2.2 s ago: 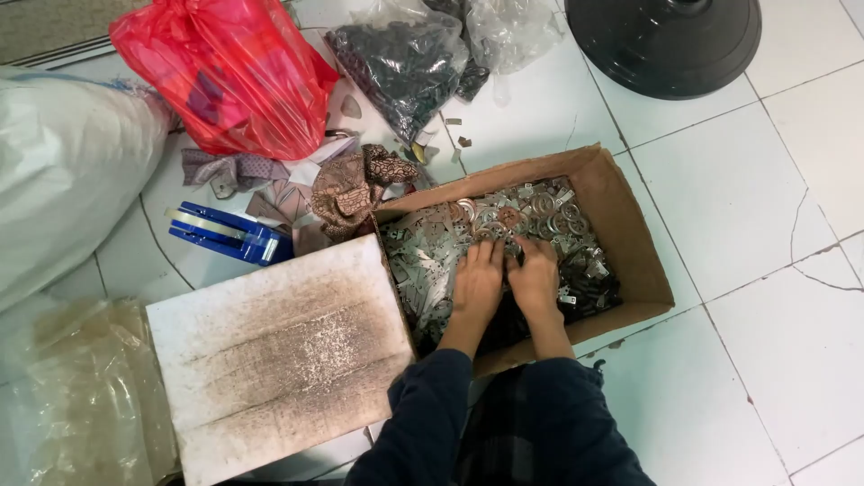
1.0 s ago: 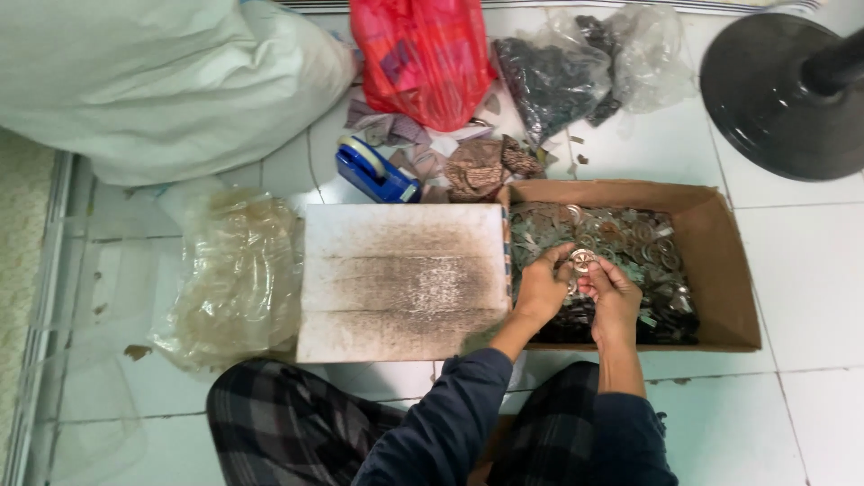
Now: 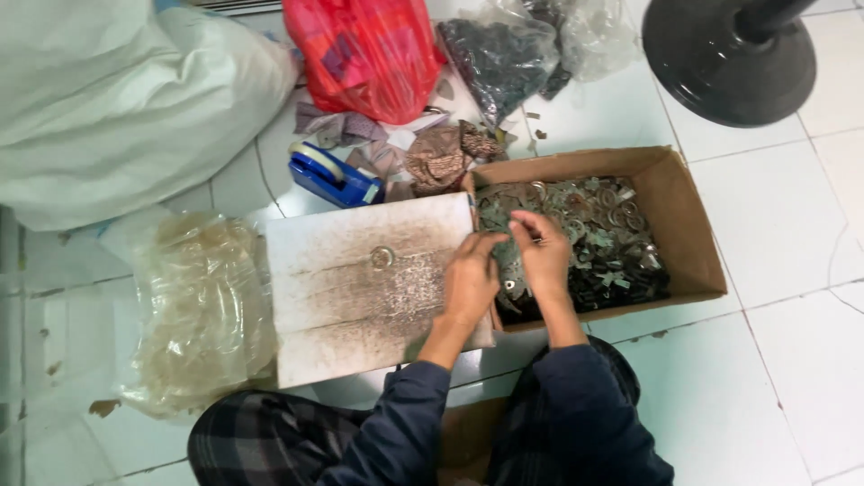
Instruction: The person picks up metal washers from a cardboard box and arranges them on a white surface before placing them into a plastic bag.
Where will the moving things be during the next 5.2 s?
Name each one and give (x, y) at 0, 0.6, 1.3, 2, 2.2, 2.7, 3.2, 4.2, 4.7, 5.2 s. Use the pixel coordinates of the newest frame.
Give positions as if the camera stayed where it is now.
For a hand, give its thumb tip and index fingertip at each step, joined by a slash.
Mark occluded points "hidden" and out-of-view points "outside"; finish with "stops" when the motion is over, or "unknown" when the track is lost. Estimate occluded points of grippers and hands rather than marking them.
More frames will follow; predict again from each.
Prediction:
round metal washer: hidden (552, 246) (405, 285) (381, 289) stops
round metal washer: hidden hidden hidden hidden hidden (557, 254) (558, 262) (382, 236) (378, 239) (375, 241)
left hand: (493, 261)/(507, 240) (545, 255)/(545, 242) (401, 295)/(394, 286) (440, 277)/(436, 262) (555, 271)/(560, 258) (539, 272)/(541, 253) (552, 265)/(551, 250) (374, 250)/(371, 236) (403, 238)/(408, 224) (532, 268)/(533, 251)
right hand: (512, 227)/(514, 215) (554, 253)/(562, 243) (407, 293)/(410, 276) (449, 261)/(454, 252) (561, 244)/(561, 235) (559, 262)/(561, 248) (569, 259)/(569, 256) (393, 234)/(392, 227) (413, 218)/(415, 211) (550, 267)/(557, 254)

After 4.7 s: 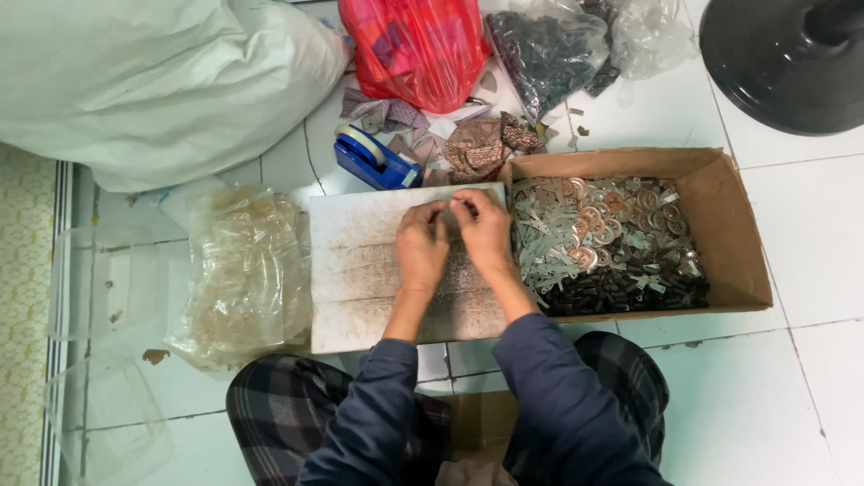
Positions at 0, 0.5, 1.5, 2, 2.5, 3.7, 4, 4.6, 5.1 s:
round metal washer: hidden (586, 255) (459, 270) (408, 288) stops
round metal washer: hidden hidden hidden hidden hidden (587, 258) (585, 256) (578, 248) (429, 209)
left hand: (441, 219)/(447, 206) (567, 263)/(569, 247) (455, 275)/(451, 271) (412, 291)/(397, 280) (584, 265)/(586, 253) (579, 260)/(578, 257) (579, 261)/(573, 259) (575, 261)/(573, 247) (416, 215)/(412, 206)
right hand: (452, 202)/(454, 195) (585, 263)/(593, 251) (459, 274)/(463, 260) (419, 287)/(425, 276) (599, 252)/(605, 245) (604, 258)/(601, 254) (598, 259)/(604, 253) (597, 256)/(595, 253) (439, 207)/(442, 208)

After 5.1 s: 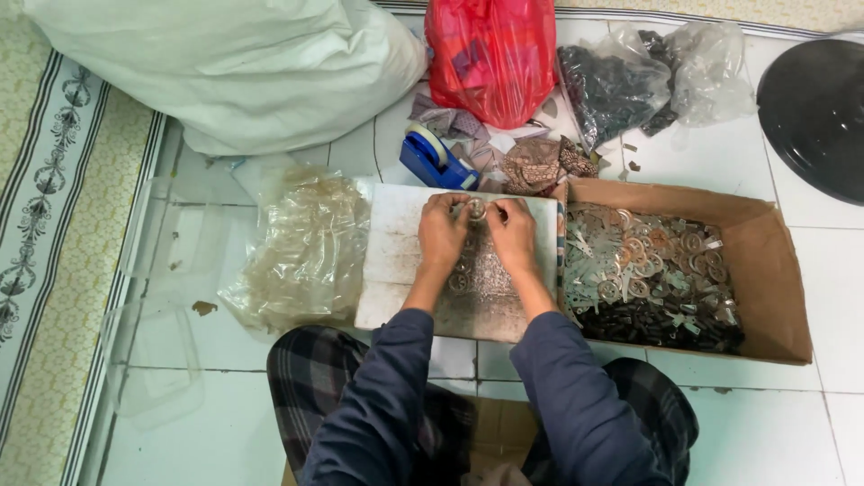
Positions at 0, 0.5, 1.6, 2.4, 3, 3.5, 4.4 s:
round metal washer: (475, 209) (466, 202) (451, 204) stops
round metal washer: hidden hidden (626, 278) (478, 207) stops
round metal washer: hidden hidden hidden hidden hidden (598, 270) (476, 226)
left hand: (469, 210)/(466, 201) (474, 202)/(469, 195) (614, 277)/(615, 259) (452, 218)/(466, 203) (583, 274)/(592, 265) (590, 271)/(595, 266) (472, 235)/(472, 220)
right hand: (490, 206)/(492, 208) (495, 197)/(501, 196) (630, 281)/(635, 278) (479, 210)/(483, 202) (599, 261)/(604, 254) (594, 277)/(603, 270) (482, 228)/(485, 223)

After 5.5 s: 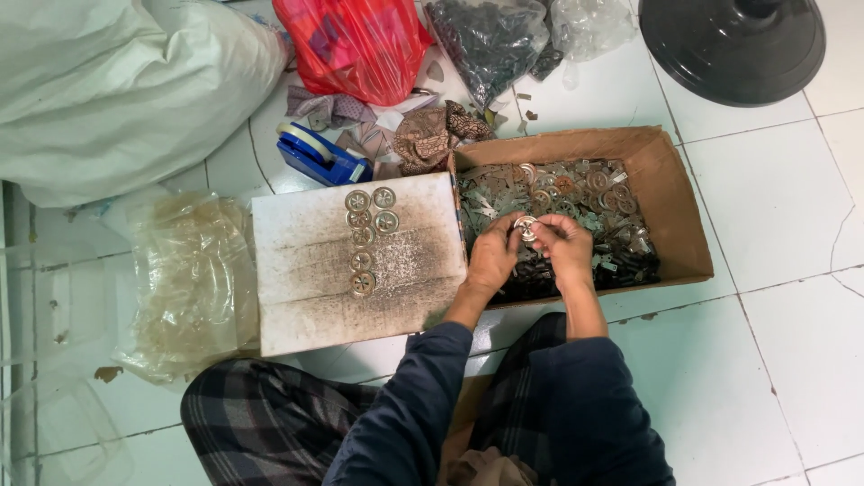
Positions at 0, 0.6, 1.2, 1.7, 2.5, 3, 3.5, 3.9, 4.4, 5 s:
round metal washer: (527, 228) (398, 244) (400, 251) stops
round metal washer: hidden hidden hidden hidden (551, 247) (421, 260) (400, 272) stops
round metal washer: hidden hidden hidden hidden hidden hidden hidden hidden (552, 243) (408, 288)
left hand: (518, 231)/(521, 214) (397, 252)/(386, 239) (530, 251)/(535, 241) (537, 269)/(538, 253) (533, 246)/(532, 232) (421, 274)/(415, 250) (443, 259)/(446, 243) (536, 264)/(539, 243) (539, 258)/(546, 229) (328, 332)/(337, 314)
right hand: (534, 227)/(539, 222) (404, 238)/(405, 232) (550, 226)/(548, 221) (551, 252)/(557, 240) (555, 251)/(564, 229) (429, 261)/(427, 241) (465, 230)/(463, 220) (547, 245)/(551, 230) (559, 238)/(564, 234) (415, 281)/(414, 272)

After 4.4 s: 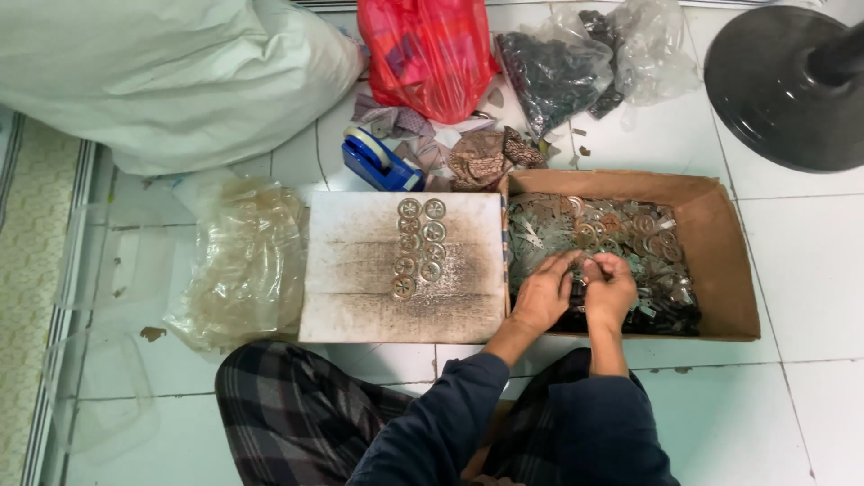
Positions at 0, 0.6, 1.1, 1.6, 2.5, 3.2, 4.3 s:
round metal washer: (585, 265) (439, 289) stops
small clear plastic bag: hidden hidden hidden (290, 295) (287, 357) (421, 328) (404, 419)
left hand: (570, 277)/(580, 250) (359, 319)/(371, 302) (275, 332)/(270, 307) (280, 319)/(281, 308) (205, 383)/(234, 374) (349, 368)/(340, 333) (401, 410)/(406, 395)
right hand: (590, 262)/(597, 259) (445, 284)/(446, 274) (301, 296)/(288, 287) (315, 298)/(292, 270) (338, 313)/(343, 310) (505, 322)/(506, 313) (418, 403)/(408, 400)

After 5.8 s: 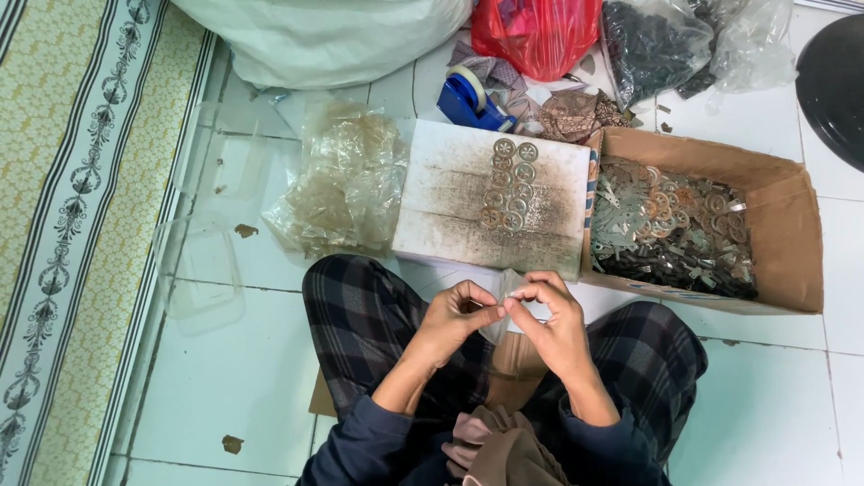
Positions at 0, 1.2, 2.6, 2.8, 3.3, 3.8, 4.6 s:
round metal washer: (513, 220) (513, 222) hidden (506, 240) (519, 240) (491, 223) hidden
small clear plastic bag: (510, 308) (467, 268) (472, 237) (469, 220) (478, 219) (471, 238) (461, 224)
left hand: (505, 313)/(494, 306) (444, 263)/(445, 250) (445, 238)/(473, 233) (433, 230)/(461, 197) (442, 229)/(466, 195) (451, 223)/(469, 211) (435, 212)/(461, 198)
right hand: (504, 300)/(514, 303) (487, 224)/(502, 211) (483, 201)/(495, 175) (509, 198)/(513, 195) (512, 239)/(520, 238) (475, 231)/(488, 218) (508, 231)/(525, 226)

